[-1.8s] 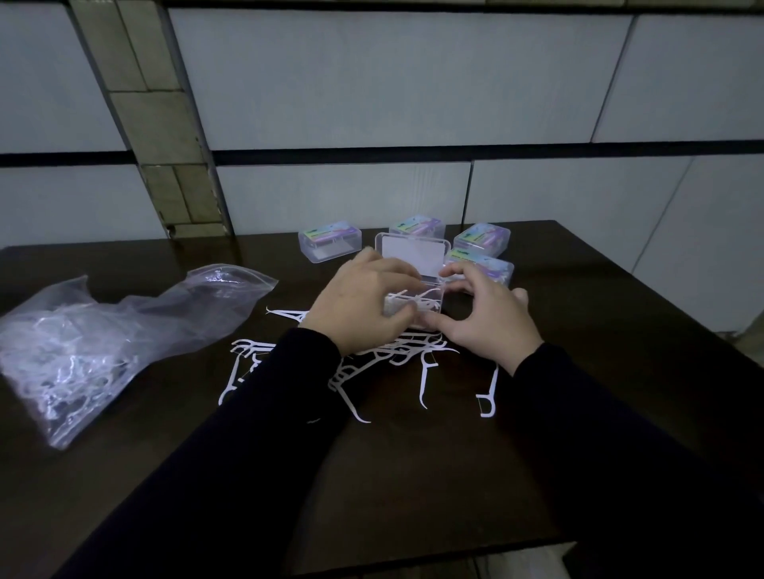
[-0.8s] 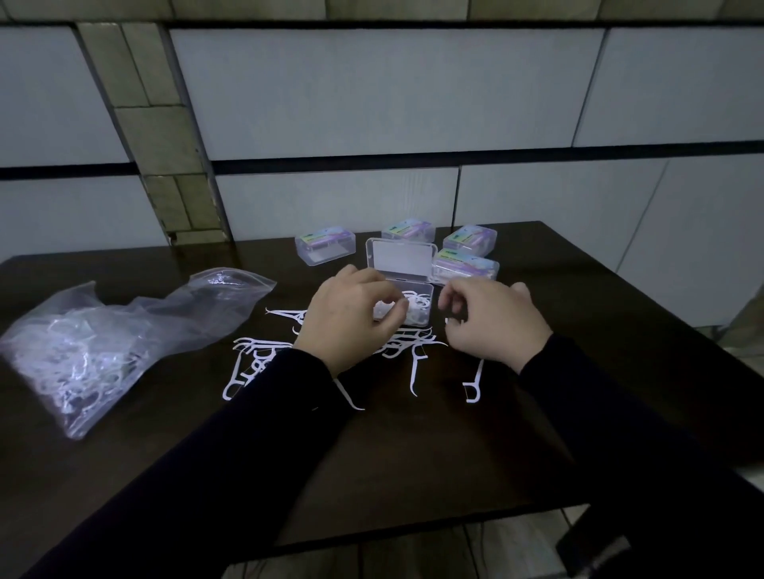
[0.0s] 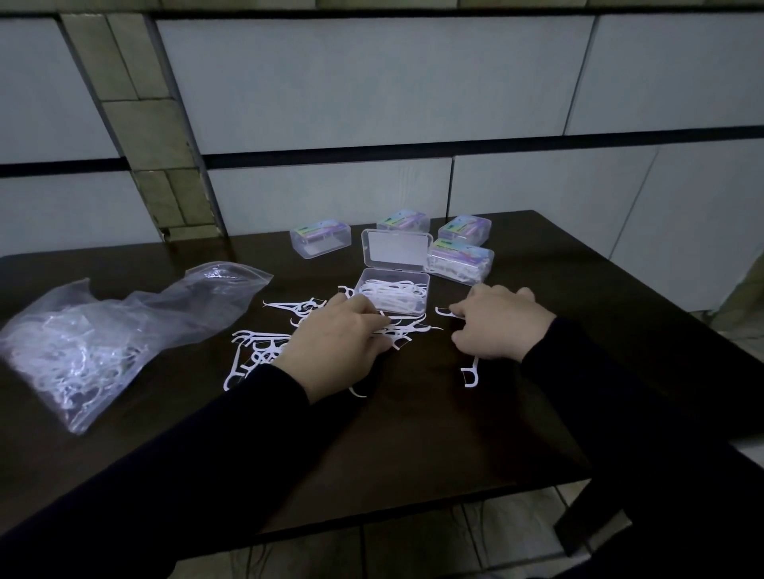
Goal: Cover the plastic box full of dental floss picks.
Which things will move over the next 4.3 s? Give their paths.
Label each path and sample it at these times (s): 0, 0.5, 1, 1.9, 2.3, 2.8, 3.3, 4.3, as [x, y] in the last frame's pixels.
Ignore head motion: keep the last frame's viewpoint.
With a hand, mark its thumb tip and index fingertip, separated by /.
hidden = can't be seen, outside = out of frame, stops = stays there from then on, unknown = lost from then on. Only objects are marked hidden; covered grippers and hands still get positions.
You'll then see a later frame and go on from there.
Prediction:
bunch of white floss picks: hidden [403, 327] [374, 329] [356, 330] [364, 330] [370, 324] [379, 297] [402, 253]
left hand: [395, 331]/[396, 313] [393, 329]/[388, 312] [362, 335]/[367, 314] [340, 329]/[345, 312] [349, 326]/[352, 309] [349, 306]/[354, 299] [348, 294]/[350, 288] [393, 253]/[400, 243]
right hand: [453, 330]/[450, 311] [458, 347]/[440, 319] [387, 330]/[410, 316] [372, 335]/[366, 316] [381, 324]/[377, 312] [388, 320]/[392, 309] [402, 293]/[407, 285] [395, 267]/[397, 261]

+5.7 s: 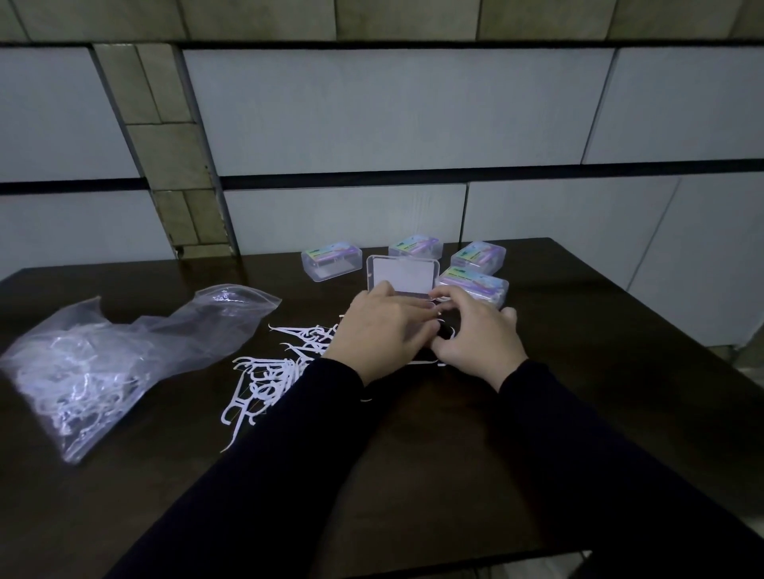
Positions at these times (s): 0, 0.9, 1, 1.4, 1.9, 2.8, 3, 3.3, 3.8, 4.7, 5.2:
clear plastic box of floss picks: [407, 297] [408, 307] [408, 307] [406, 313] [397, 311] stops
bunch of white floss picks: hidden hidden hidden hidden hidden [349, 350] [343, 353] [332, 353] [336, 352] [347, 348] [359, 326]
left hand: [437, 317]/[443, 309] [409, 328]/[427, 327] [406, 325]/[421, 321] [395, 313]/[400, 305] [387, 309]/[395, 302] [340, 375]/[344, 341] [328, 364]/[332, 331] [302, 369]/[319, 341] [345, 378]/[300, 353] [315, 344]/[312, 333] [329, 321]/[329, 317]
right hand: [425, 324]/[431, 286] [410, 324]/[432, 288] [407, 324]/[432, 288] [410, 326]/[432, 289] [445, 328]/[442, 313] [367, 354]/[374, 332] [328, 379]/[356, 330] [348, 361]/[356, 337] [357, 370]/[389, 343] [372, 357]/[372, 339] [386, 315]/[392, 304]

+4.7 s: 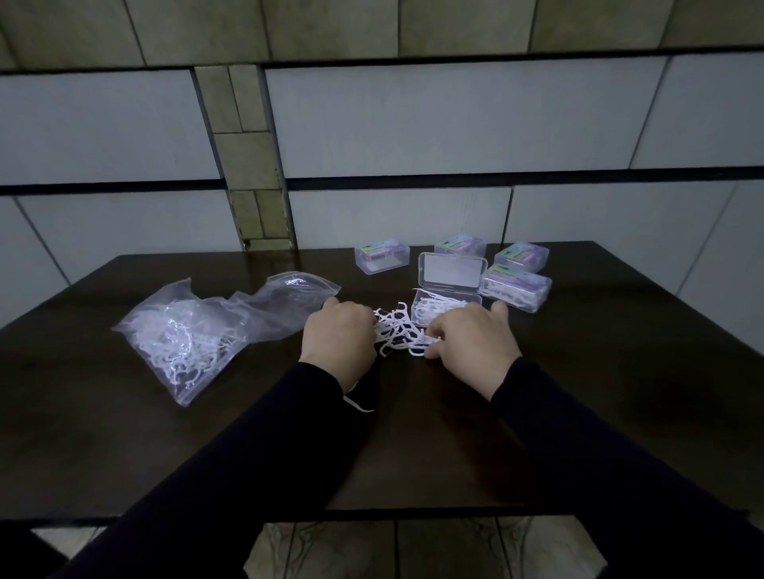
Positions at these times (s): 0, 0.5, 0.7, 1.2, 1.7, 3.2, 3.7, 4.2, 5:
clear plastic box of floss picks: [446, 298] [446, 298] [446, 298] [446, 298] [446, 298] [446, 298] [461, 292] [454, 302] [456, 303]
bunch of white floss picks: [400, 331] [413, 310] [419, 291] [428, 252] [445, 287] [448, 297] [453, 300] [458, 303] [458, 303]
left hand: [373, 325]/[369, 316] [386, 304]/[385, 302] [391, 287]/[390, 286] [415, 252]/[417, 251] [424, 279]/[428, 270] [431, 289]/[435, 286] [465, 294]/[482, 286] [442, 286]/[445, 280] [446, 295]/[454, 293]
right hand: [423, 339]/[422, 324] [438, 302]/[442, 293] [447, 288]/[451, 281] [456, 282]/[454, 282] [440, 291]/[453, 282] [458, 293]/[466, 284] [456, 320]/[476, 269] [453, 319]/[480, 280] [454, 315]/[477, 276]

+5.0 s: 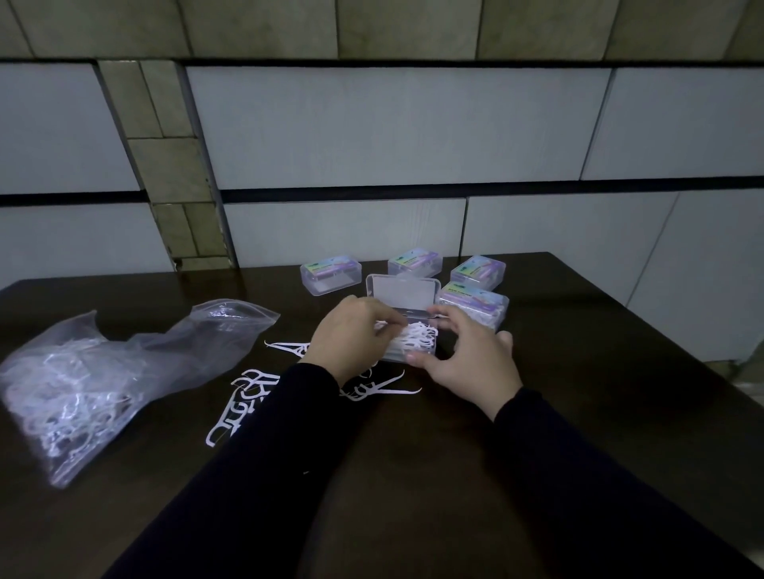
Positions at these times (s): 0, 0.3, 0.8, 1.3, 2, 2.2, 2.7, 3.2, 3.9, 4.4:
bunch of white floss picks: hidden hidden hidden hidden hidden [349, 367] [325, 365] [309, 369] [328, 371] [345, 364]
left hand: [398, 320]/[407, 318] [420, 321]/[444, 310] [408, 327]/[432, 312] [402, 326]/[423, 313] [363, 309]/[375, 302] [339, 338]/[349, 324] [320, 382]/[313, 329] [297, 389]/[300, 355] [315, 371]/[319, 366] [320, 355]/[326, 348]
right hand: [406, 344]/[431, 298] [414, 345]/[430, 299] [414, 345]/[432, 299] [412, 342]/[433, 298] [404, 352]/[420, 310] [373, 377]/[372, 344] [348, 384]/[344, 337] [309, 373]/[338, 351] [345, 372]/[352, 359] [377, 344]/[384, 354]

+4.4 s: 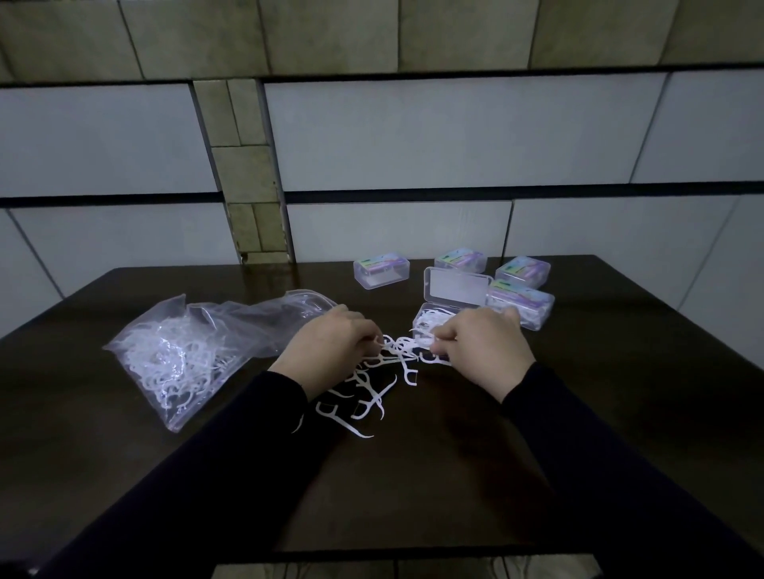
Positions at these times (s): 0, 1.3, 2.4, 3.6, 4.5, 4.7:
clear plastic box of floss picks: [448, 313] [448, 313] [448, 313] [462, 320] [450, 322] [450, 322]
bunch of white floss picks: [403, 347] [466, 283] [467, 312] stops
left hand: [379, 339]/[383, 334] [448, 268]/[449, 271] [454, 301]/[444, 291] [458, 306]/[467, 295] [426, 301]/[426, 298] [415, 299]/[416, 302]
right hand: [430, 331]/[436, 341] [470, 293]/[468, 288] [481, 304]/[478, 293] [457, 329]/[480, 298] stops

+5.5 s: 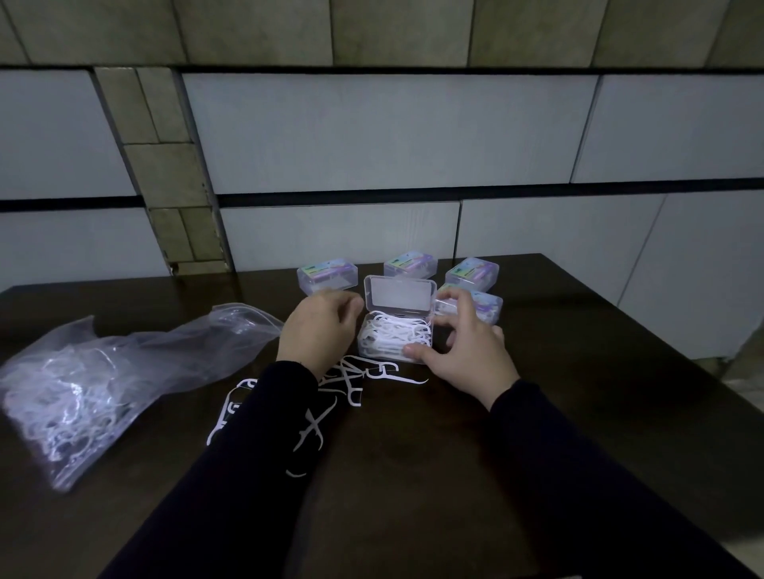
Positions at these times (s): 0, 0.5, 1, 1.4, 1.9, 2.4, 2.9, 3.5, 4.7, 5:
clear plastic box of floss picks: [396, 331] [399, 334] [398, 319] [410, 308] [410, 308] [410, 308] [410, 308] [410, 308] [410, 308] hidden
empty clear plastic box with label: [473, 273] [473, 273] [473, 273] [473, 273] [483, 271] [479, 252] [433, 292] [405, 328] stops
left hand: [357, 296]/[358, 295] [384, 339]/[383, 326] [385, 314]/[380, 312] [436, 290]/[429, 287] [478, 267]/[463, 264] [486, 256]/[466, 238] [412, 289]/[417, 283] [391, 328]/[400, 312] [412, 318]/[392, 306] [371, 281]/[370, 277]
right hand: [404, 341]/[435, 292] [417, 338]/[412, 317] [421, 325]/[413, 317] [462, 281]/[462, 271] [503, 271]/[500, 254] [496, 262]/[503, 243] [440, 295]/[454, 278] [409, 339]/[418, 298] [409, 354]/[423, 297] [413, 356]/[428, 298]

